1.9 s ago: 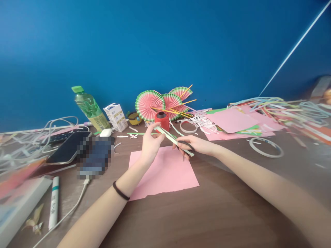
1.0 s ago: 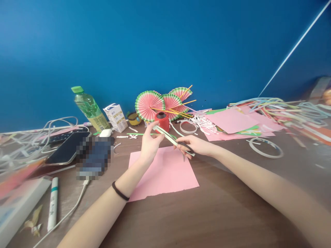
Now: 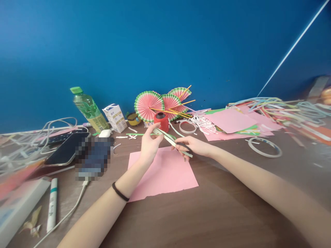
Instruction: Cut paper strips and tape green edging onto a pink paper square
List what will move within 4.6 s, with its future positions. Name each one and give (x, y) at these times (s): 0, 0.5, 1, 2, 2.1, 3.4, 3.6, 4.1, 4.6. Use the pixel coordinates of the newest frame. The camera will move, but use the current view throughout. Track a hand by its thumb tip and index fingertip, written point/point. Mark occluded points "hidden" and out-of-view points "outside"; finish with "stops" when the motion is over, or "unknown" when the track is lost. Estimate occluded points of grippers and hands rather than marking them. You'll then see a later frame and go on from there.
black-handled scissors: (181, 144) (181, 145) (181, 145) (180, 145) (180, 145) (186, 136) (188, 135) (197, 138) (192, 139)
pale green paper strip: (170, 141) (170, 141) (169, 141) (168, 141) (168, 141) (148, 123) (131, 115) (134, 115) (142, 124)
thin whitish-green paper offcut: hidden hidden hidden hidden hidden (184, 139) (185, 135) (182, 129) (177, 129)
left hand: (163, 135)/(161, 124) (164, 137)/(163, 124) (165, 137)/(157, 122) (159, 131)/(159, 134) (160, 132)/(159, 135) (129, 116)/(127, 117) (117, 111)/(114, 112) (132, 115)/(132, 113) (143, 123)/(140, 120)
right hand: (174, 147)/(173, 151) (175, 147)/(173, 151) (174, 148)/(173, 151) (173, 149)/(173, 150) (173, 148)/(172, 150) (178, 136)/(175, 138) (182, 136)/(179, 136) (188, 139)/(183, 127) (189, 146)/(185, 142)

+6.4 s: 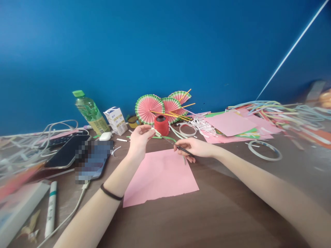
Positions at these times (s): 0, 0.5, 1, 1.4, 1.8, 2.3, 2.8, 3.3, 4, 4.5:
black-handled scissors: (180, 148) (181, 149) (181, 148) (183, 143) (182, 143) (186, 139) (189, 137) (190, 139) (189, 142) (187, 134)
long green paper strip: (174, 141) (174, 141) (174, 141) (174, 141) (174, 141) (174, 141) (174, 141) (174, 141) (181, 145) (181, 157)
green strip with white backing: (155, 138) (155, 138) (155, 138) (155, 138) (155, 138) (155, 138) (130, 138) (139, 141) (139, 142) (150, 131)
pale green paper strip: (156, 132) (157, 132) (156, 131) (148, 129) (147, 128) hidden hidden hidden hidden hidden
left hand: (156, 130)/(150, 128) (156, 131)/(150, 128) (156, 131)/(150, 128) (147, 129)/(142, 126) (143, 131)/(143, 129) (139, 138)/(140, 138) (148, 141)/(152, 142) (162, 144)/(163, 147) (159, 141)/(161, 144) (152, 132)/(151, 134)
right hand: (177, 153)/(176, 153) (177, 153)/(176, 153) (177, 153)/(176, 153) (180, 147)/(178, 145) (184, 148)/(179, 144) (189, 144)/(182, 141) (190, 144)/(184, 138) (186, 144)/(182, 138) (187, 148)/(182, 141) (184, 141)/(183, 136)

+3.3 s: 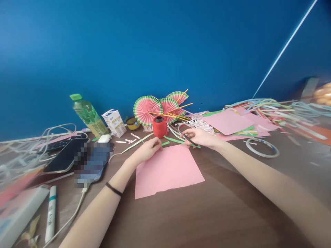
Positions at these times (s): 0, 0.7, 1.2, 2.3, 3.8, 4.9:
black-handled scissors: (188, 139) (187, 142) (185, 135) (177, 150) (180, 150) (180, 151)
long green paper strip: (180, 142) (179, 145) (178, 155) stops
green strip with white backing: (138, 143) (137, 144) (148, 133) (158, 146) (154, 140) (161, 146)
left hand: (161, 145)/(161, 148) (158, 142)/(159, 145) (150, 134)/(150, 135) (163, 142)/(164, 145) (155, 139)/(157, 142) (166, 141)/(166, 145)
right hand: (185, 144)/(180, 138) (185, 148)/(181, 142) (182, 142)/(181, 136) (173, 153)/(173, 151) (179, 158)/(177, 149) (173, 155)/(176, 152)

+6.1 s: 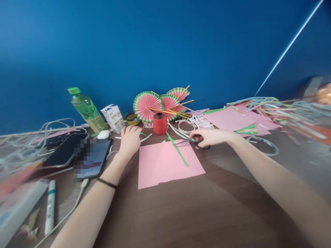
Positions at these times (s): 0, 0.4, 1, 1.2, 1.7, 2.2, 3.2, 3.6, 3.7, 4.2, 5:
black-handled scissors: (195, 141) (205, 143) stops
pink paper square: (169, 163) (169, 163) (169, 163) (169, 163) (169, 163) (169, 165) (169, 152) (168, 149) (168, 148) (169, 149) (170, 145)
long green paper strip: (178, 150) (178, 150) (178, 150) (178, 150) (178, 150) (179, 154) (180, 154) (178, 160) (179, 160) (180, 160) (183, 156)
green strip with white backing: (144, 138) (143, 136) (141, 134) (140, 135) (129, 146) stops
thin whitish-green paper offcut: (178, 132) (178, 132) (184, 130) (186, 129) (184, 123) (190, 126) stops
left hand: (137, 136)/(144, 130) (149, 141)/(155, 140) (139, 148)/(141, 139) (140, 141)/(143, 137) (153, 147)/(156, 144) (157, 149)/(157, 146) (160, 144)/(162, 138) (158, 144)/(161, 137) (158, 144)/(160, 137) (161, 153)/(163, 138) (165, 165)/(165, 138)
right hand: (201, 146)/(191, 142) (205, 136)/(200, 137) (195, 136)/(190, 134) (197, 132)/(194, 133) (189, 133)/(185, 135) (175, 154)/(168, 144) (179, 152)/(168, 148) (176, 163)/(163, 165) (176, 162)/(164, 165) (175, 154)/(169, 151) (179, 156)/(170, 140)

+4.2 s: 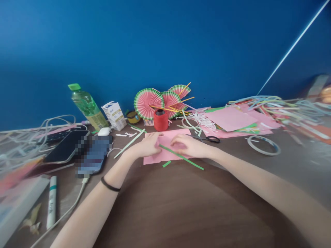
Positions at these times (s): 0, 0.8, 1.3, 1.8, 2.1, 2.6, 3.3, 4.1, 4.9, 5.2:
long green paper strip: (182, 157) (184, 153) (189, 159) (170, 164) (171, 164) (186, 162) stops
thin whitish-green paper offcut: (191, 124) (191, 124) (191, 124) (191, 124) (191, 124) (191, 124) (191, 124) (191, 124) (197, 117) (206, 114)
short green paper piece: (167, 164) (164, 164) (158, 167) stops
small white tape roll: (190, 123) (190, 123) (190, 123) (190, 123) (190, 123) (190, 123) (190, 123) (190, 123) (197, 116) (197, 117)
left hand: (162, 150)/(164, 135) (166, 163)/(166, 136) (160, 165)/(166, 142) (161, 165)/(165, 146) (160, 165)/(164, 147) (158, 150)/(160, 141) (117, 135)/(119, 135) (98, 126)/(103, 125) (116, 125)/(117, 126) (122, 125)/(123, 127)
right hand: (176, 152)/(169, 148) (180, 153)/(171, 138) (179, 158)/(176, 150) (172, 165)/(176, 158) (170, 165)/(175, 158) (169, 158)/(174, 156) (174, 143)/(175, 147) (204, 117)/(201, 114) (197, 122)/(198, 121) unknown

